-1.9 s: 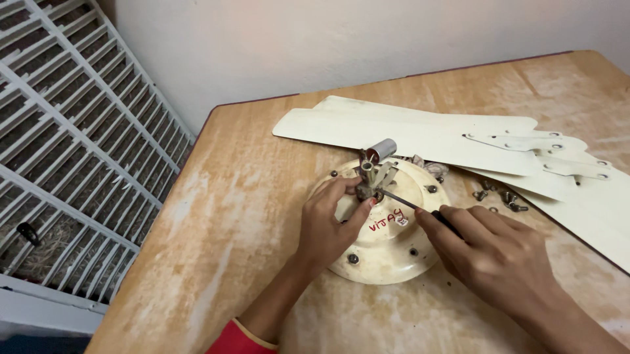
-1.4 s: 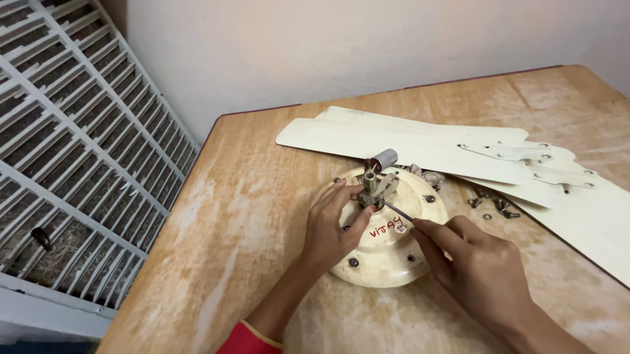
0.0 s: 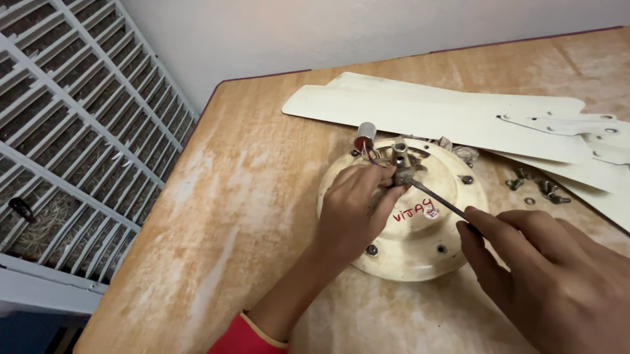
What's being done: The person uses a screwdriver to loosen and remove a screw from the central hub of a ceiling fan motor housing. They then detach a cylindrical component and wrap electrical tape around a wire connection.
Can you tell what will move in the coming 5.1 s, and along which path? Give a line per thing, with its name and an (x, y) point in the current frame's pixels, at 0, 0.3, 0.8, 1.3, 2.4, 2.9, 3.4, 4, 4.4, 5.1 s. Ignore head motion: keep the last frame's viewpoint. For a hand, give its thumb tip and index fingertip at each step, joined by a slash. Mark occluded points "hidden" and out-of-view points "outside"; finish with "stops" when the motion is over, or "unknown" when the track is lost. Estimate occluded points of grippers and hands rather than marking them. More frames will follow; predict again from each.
black-handled screwdriver: (460, 213) (440, 212) (435, 214) (433, 213) (445, 217) (565, 180) (541, 202) (569, 248) stops
round cream fan motor housing: (406, 206) (406, 206) (406, 206) (406, 206) (406, 206) (406, 206) (406, 206) (406, 206) (404, 209) (397, 233)
silver cylindrical capacitor: (365, 135) (365, 135) (365, 135) (365, 135) (365, 135) (365, 135) (382, 139) (383, 136) (380, 135) (362, 153)
left hand: (399, 188)/(390, 176) (398, 190)/(391, 175) (400, 188)/(394, 178) (403, 189)/(399, 174) (412, 188)/(390, 182) (406, 181)/(386, 174) (398, 185)/(391, 160) (403, 190)/(390, 157) (412, 194)/(390, 160) (396, 210)/(375, 203)
right hand: (471, 235)/(474, 215) (465, 240)/(462, 218) (466, 249)/(458, 220) (476, 256)/(459, 216) (461, 239)/(460, 217) (507, 192)/(518, 165) (518, 220)/(537, 215) (496, 182)/(506, 180) (469, 185)/(471, 177) (453, 215)/(457, 201)

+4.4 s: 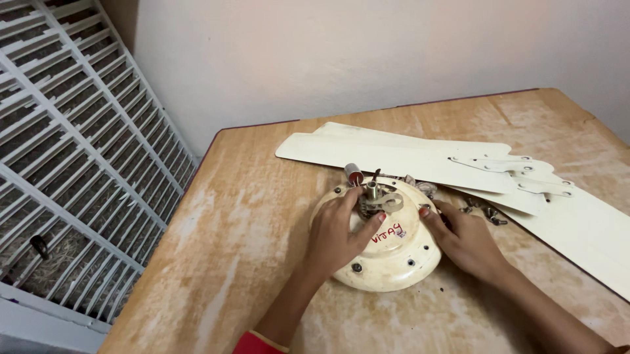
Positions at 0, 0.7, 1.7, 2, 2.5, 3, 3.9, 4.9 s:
round cream fan motor housing: (377, 233) (372, 253) (370, 255) (368, 259) (370, 263) (366, 261) stops
silver cylindrical capacitor: (353, 173) (339, 186) (396, 194) (402, 197) (410, 201) (404, 200) hidden (430, 239)
left hand: (379, 218)/(362, 192) (367, 231)/(351, 226) (354, 216)/(354, 186) (386, 216)/(385, 207) (385, 222)/(390, 209) (383, 217)/(387, 217) (380, 223)/(382, 222) (386, 227)/(387, 225)
right hand: (425, 212)/(430, 206) (413, 235)/(417, 225) (426, 217)/(429, 212) (398, 227)/(392, 195) (396, 240)/(394, 212) (442, 195)/(440, 180) (388, 210)/(376, 204) (396, 218)/(366, 208)

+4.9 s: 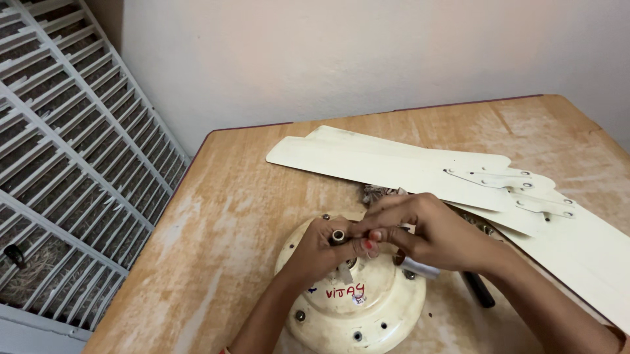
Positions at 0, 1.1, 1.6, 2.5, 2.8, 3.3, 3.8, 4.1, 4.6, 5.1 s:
silver cylindrical capacitor: (418, 265) hidden (418, 270) (331, 304) (334, 306) (336, 304) (333, 304) (337, 305) stops
piece of black electrical tape: hidden hidden hidden hidden hidden hidden hidden hidden (405, 187) (387, 211)
left hand: (374, 247)/(376, 243) (369, 244)/(372, 233) (370, 243)/(368, 237) (368, 243)/(361, 244) (367, 240)/(364, 241) (372, 242)/(363, 239) (370, 240)/(363, 239) (372, 243)/(364, 236) (372, 245)/(367, 239) (367, 230)/(370, 212)
right hand: (384, 240)/(351, 229) (366, 231)/(376, 222) (372, 212)/(356, 201) (373, 233)/(380, 236) (373, 229)/(380, 242) (361, 231)/(383, 236) (386, 201)/(386, 227) (411, 229)/(402, 219) (414, 199)/(415, 204) (395, 223)/(392, 218)

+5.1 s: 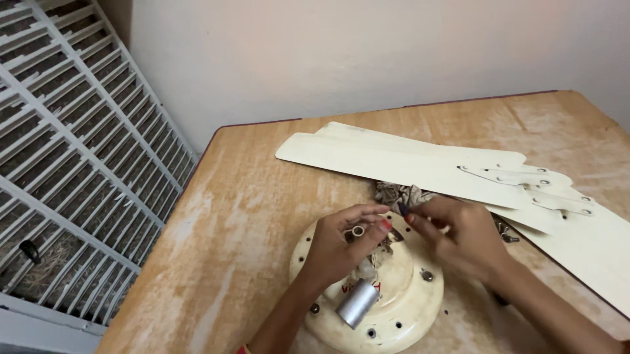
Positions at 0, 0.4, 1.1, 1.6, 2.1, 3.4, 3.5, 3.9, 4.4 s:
piece of black electrical tape: (404, 208) (391, 224) (392, 231) (392, 231) (393, 226) (393, 217) (394, 216) (400, 217) (397, 222)
left hand: (386, 228)/(387, 210) (385, 223)/(387, 219) (388, 223)/(387, 225) (385, 225)/(382, 212) (384, 231)/(376, 190) (390, 225)/(385, 210) (388, 227)/(388, 216) (382, 220)/(384, 215) (382, 224)/(389, 224)
right hand: (412, 221)/(409, 216) (396, 250)/(402, 239) (403, 243)/(405, 235) (402, 232)/(397, 218) (401, 229)/(389, 221) (404, 225)/(405, 218) (405, 225)/(403, 211) (416, 222)/(408, 205) (413, 229)/(404, 206)

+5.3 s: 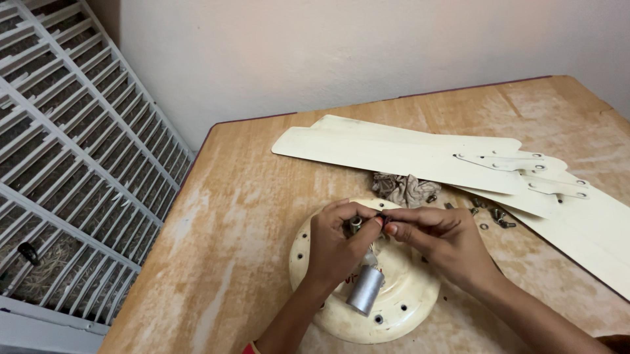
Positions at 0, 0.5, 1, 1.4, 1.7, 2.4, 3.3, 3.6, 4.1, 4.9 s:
piece of black electrical tape: (386, 219) (389, 219) (390, 218) (391, 220) (393, 219) (392, 219) (390, 222) (395, 222) (399, 230) hidden
left hand: (375, 222)/(375, 222) (380, 222)/(380, 224) (371, 214)/(378, 220) (383, 225)/(384, 222) (384, 228)/(389, 228) (383, 228)/(385, 229) (386, 237)/(384, 231) (387, 232)/(383, 228) (385, 234)/(384, 227) (380, 234)/(378, 226)
right hand: (397, 232)/(387, 214) (400, 231)/(392, 214) (399, 228)/(390, 214) (402, 229)/(393, 216) (406, 224)/(393, 211) (405, 229)/(390, 217) (403, 227)/(392, 219) (408, 231)/(394, 212) (431, 254)/(397, 233) (403, 245)/(386, 229)

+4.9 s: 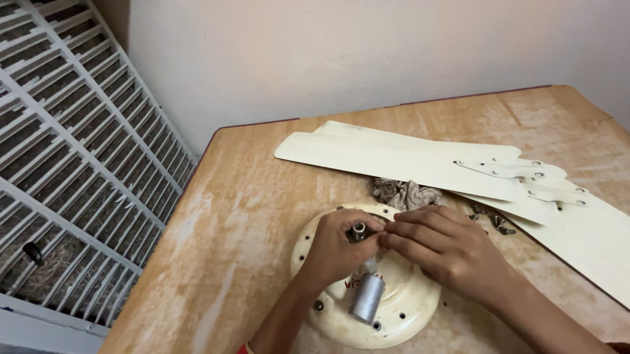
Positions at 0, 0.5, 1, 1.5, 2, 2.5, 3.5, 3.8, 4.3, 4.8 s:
silver cylindrical capacitor: (368, 298) (365, 297) (359, 300) (351, 294) (351, 296) (363, 294) (381, 290) (380, 290) (377, 292) (380, 295)
piece of black electrical tape: hidden hidden (402, 236) (396, 225) (398, 230) (395, 222) (396, 218) (394, 220) (393, 218) (392, 225)
left hand: (381, 238)/(379, 229) (384, 242)/(390, 234) (396, 251)/(392, 243) (392, 242)/(390, 241) (391, 243)/(387, 243) (388, 235)/(385, 228) (384, 232)/(387, 215) (385, 226)/(387, 211) (385, 228)/(387, 220) (380, 233)/(388, 224)
right hand: (404, 249)/(387, 233) (398, 233)/(383, 221) (395, 223)/(396, 216) (418, 223)/(394, 202) (408, 232)/(399, 226) (405, 228)/(401, 233) (404, 227)/(399, 235) (419, 205)/(414, 218) (414, 237)/(400, 222) (413, 243)/(400, 226)

